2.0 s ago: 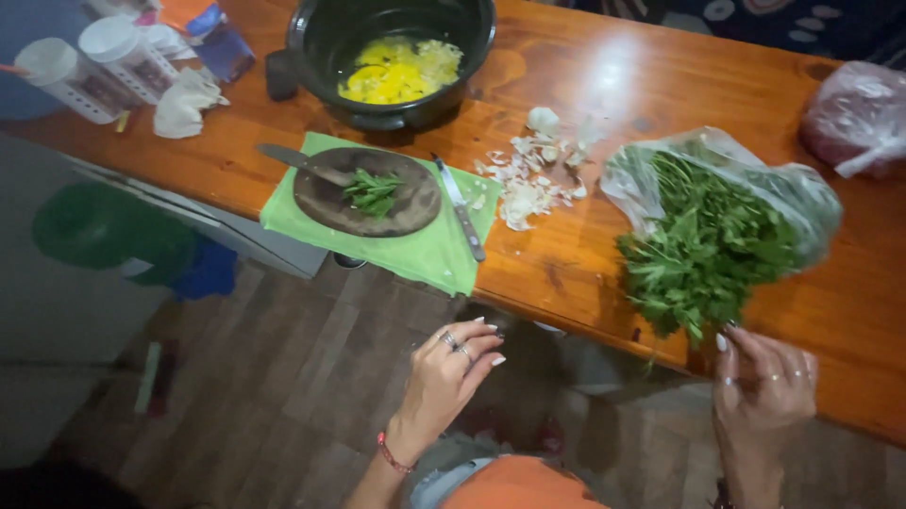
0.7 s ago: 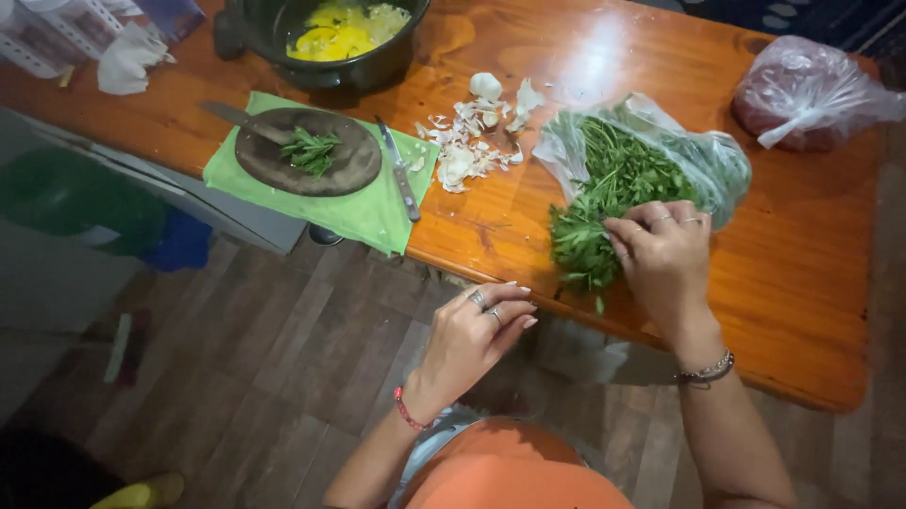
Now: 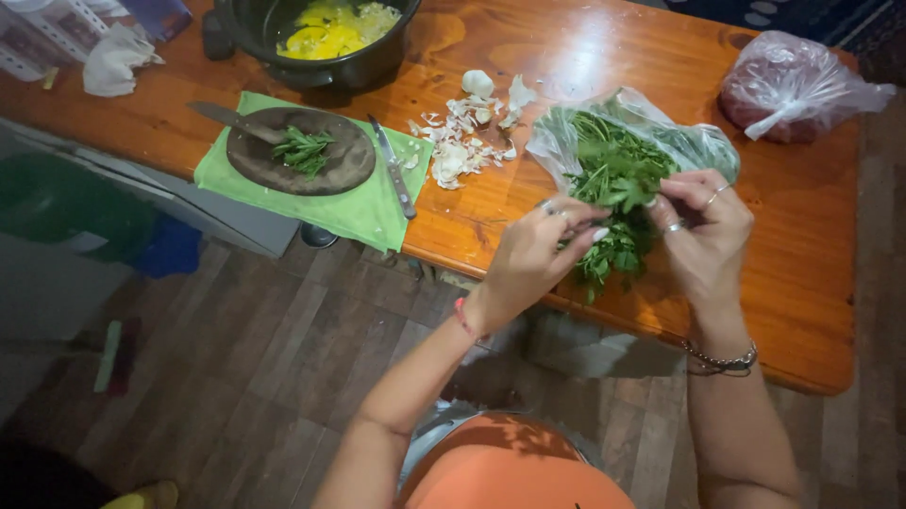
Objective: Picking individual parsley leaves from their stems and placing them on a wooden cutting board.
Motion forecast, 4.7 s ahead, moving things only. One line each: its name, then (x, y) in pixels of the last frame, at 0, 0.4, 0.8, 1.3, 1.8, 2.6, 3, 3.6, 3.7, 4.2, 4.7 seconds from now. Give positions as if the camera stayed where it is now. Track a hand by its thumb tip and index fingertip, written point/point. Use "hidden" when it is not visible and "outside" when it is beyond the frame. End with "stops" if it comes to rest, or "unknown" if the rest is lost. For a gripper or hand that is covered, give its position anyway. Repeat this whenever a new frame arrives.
small parsley sprig: (626, 178) (623, 170) (597, 163) (586, 158) (592, 156) (600, 166) (601, 172) (613, 170) (617, 165) (660, 143) (697, 136)
left hand: (598, 232)/(605, 216) (614, 209)/(609, 189) (599, 193)/(591, 185) (594, 188)/(591, 180) (599, 187)/(595, 183) (601, 179)/(599, 176) (609, 192)/(601, 178) (617, 196)/(612, 182) (611, 194)/(608, 187) (592, 205)/(605, 185) (624, 234)/(637, 187)
right hand: (654, 197)/(658, 190) (629, 208)/(647, 189) (632, 200)/(657, 190) (620, 216)/(646, 212) (640, 209)/(626, 175) (634, 187)/(643, 189) (616, 197)/(629, 197) (627, 186)/(639, 188) (620, 189)/(630, 192) (644, 173)/(646, 175) (673, 163)/(677, 171)

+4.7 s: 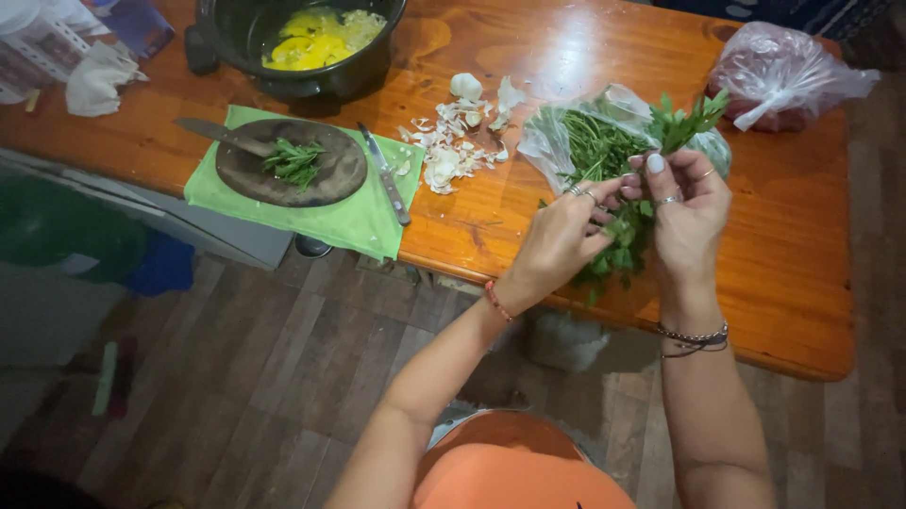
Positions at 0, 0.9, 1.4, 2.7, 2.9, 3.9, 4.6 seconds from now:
small parsley sprig: (679, 129) (603, 157) (593, 165) hidden hidden hidden hidden
left hand: (613, 230)/(623, 182) (570, 172)/(576, 167) (563, 175)/(570, 167) (580, 189)/(561, 201) (586, 192)/(573, 210) (578, 212)/(590, 218) (568, 212)/(561, 222)
right hand: (657, 156)/(662, 164) (612, 181)/(613, 178) (602, 180)/(608, 186) (619, 243)/(597, 248) (609, 235)/(604, 247) (622, 215)/(622, 214) (585, 212)/(592, 209)

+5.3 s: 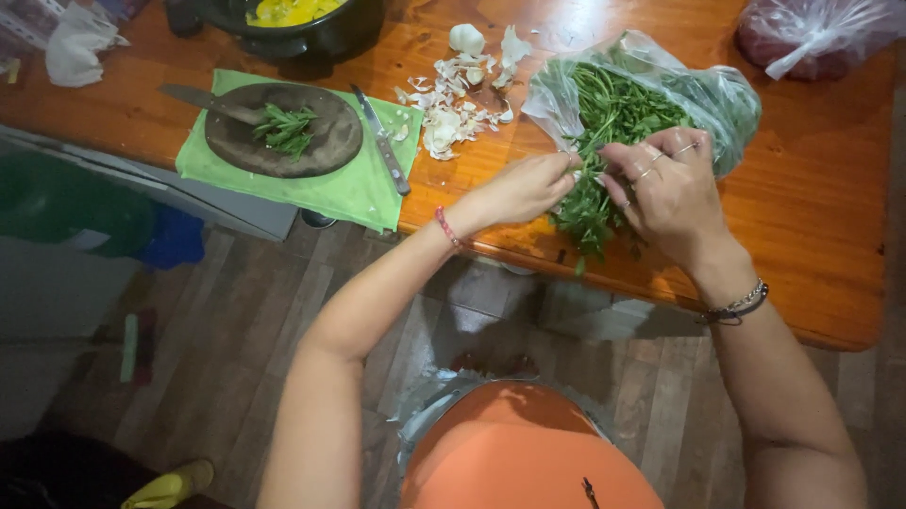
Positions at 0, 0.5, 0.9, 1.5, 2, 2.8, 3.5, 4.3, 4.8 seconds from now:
left hand: (574, 181)/(578, 183) (580, 167)/(565, 182) (576, 173)/(582, 181) (574, 186)/(565, 181) (597, 170)/(609, 193) (579, 196)/(569, 197) (614, 177)/(633, 172) (291, 107)/(299, 99) (292, 107)/(296, 89)
right hand: (603, 174)/(604, 150) (619, 208)/(606, 206) (599, 184)/(599, 158) (571, 193)/(565, 163) (607, 182)/(601, 179) (586, 186)/(601, 204) (619, 157)/(609, 195) (610, 177)/(614, 194) (599, 187)/(610, 196)

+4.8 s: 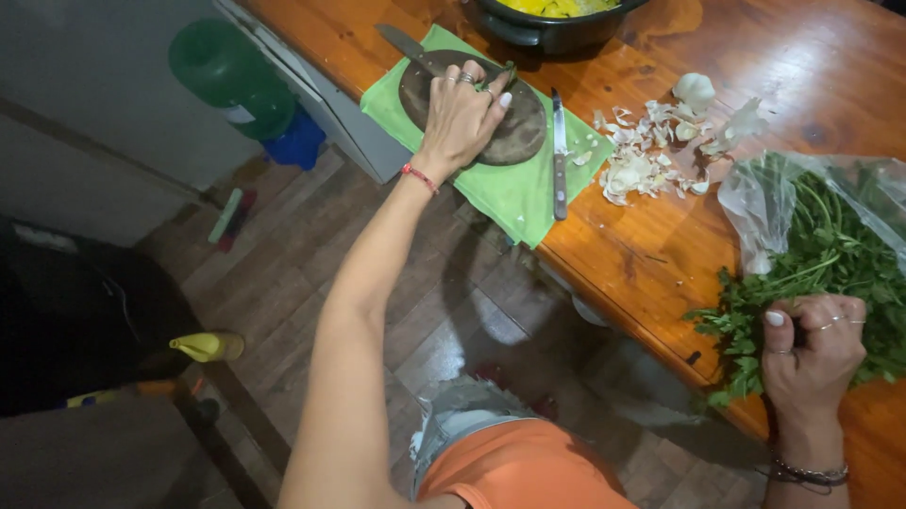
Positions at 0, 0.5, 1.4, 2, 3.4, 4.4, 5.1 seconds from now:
long leafy parsley sprig: hidden hidden hidden hidden hidden (810, 272) outside
left hand: (503, 95)/(505, 74) (498, 80)/(495, 84) (528, 180)/(535, 172) (774, 377)/(790, 349) (781, 366)/(792, 323) (773, 234)/(772, 223) (783, 215)/(812, 185)
right hand: (775, 310)/(778, 321) (773, 307)/(780, 324) outside (812, 369)/(803, 335) (854, 336)/(858, 332) (857, 305)/(838, 288) outside

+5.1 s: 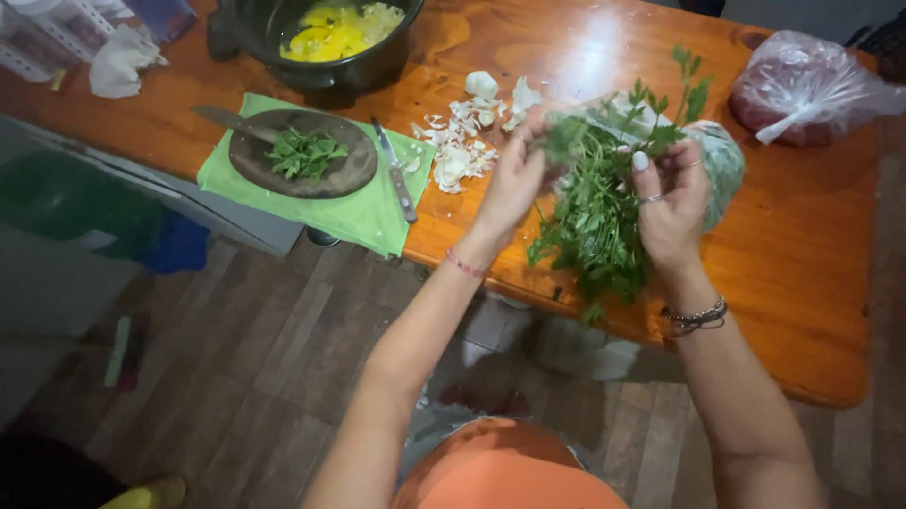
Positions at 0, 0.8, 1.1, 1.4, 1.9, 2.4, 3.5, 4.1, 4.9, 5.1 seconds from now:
long leafy parsley sprig: (623, 130) (443, 110) (349, 217) (347, 279) (321, 311) (333, 314) (335, 319) (359, 304) (353, 316) (351, 327)
left hand: (549, 157)/(558, 129) (498, 160)/(511, 149) (398, 219)/(411, 213) (386, 298)/(401, 303) (358, 337)/(358, 344) (366, 336)/(360, 332) (372, 324)/(375, 327) (351, 333)/(356, 319) (392, 326)/(388, 326) (392, 324)/(395, 332)
right hand: (649, 164)/(657, 159) (568, 200)/(569, 169) (598, 211)/(571, 177) (503, 287)/(489, 278) (384, 338)/(385, 315) (375, 322)/(379, 319) (371, 340)/(371, 329) (395, 306)/(398, 305) (390, 331)/(394, 323) (392, 327)/(392, 323)

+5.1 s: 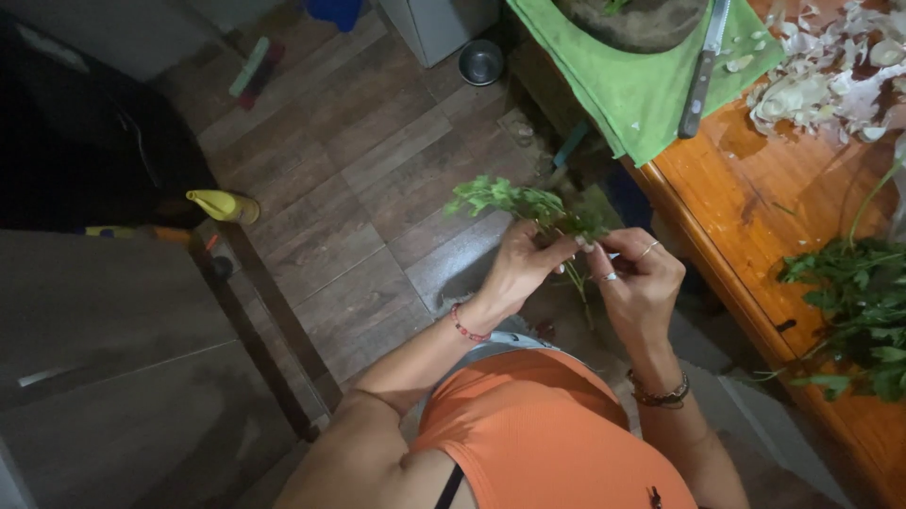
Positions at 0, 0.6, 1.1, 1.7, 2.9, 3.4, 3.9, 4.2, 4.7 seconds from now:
long leafy parsley sprig: (541, 212) (574, 231) (561, 208) (566, 209) (561, 223) (561, 219) (569, 230) (578, 231) (573, 219)
left hand: (585, 237)/(578, 246) (579, 227)/(582, 221) (611, 219)/(595, 241) (603, 225)/(591, 241) (603, 242)/(583, 256) (608, 227)/(600, 249) (599, 241)/(598, 237) (601, 231)/(601, 221) (582, 207)/(594, 211)
right hand: (587, 242)/(591, 239) (620, 237)/(627, 237) (611, 229)/(614, 225) (611, 233)/(623, 231) (613, 241)/(621, 233) (602, 236)/(610, 232) (614, 233)/(621, 234) (616, 233)/(623, 238) (622, 240)/(631, 242)

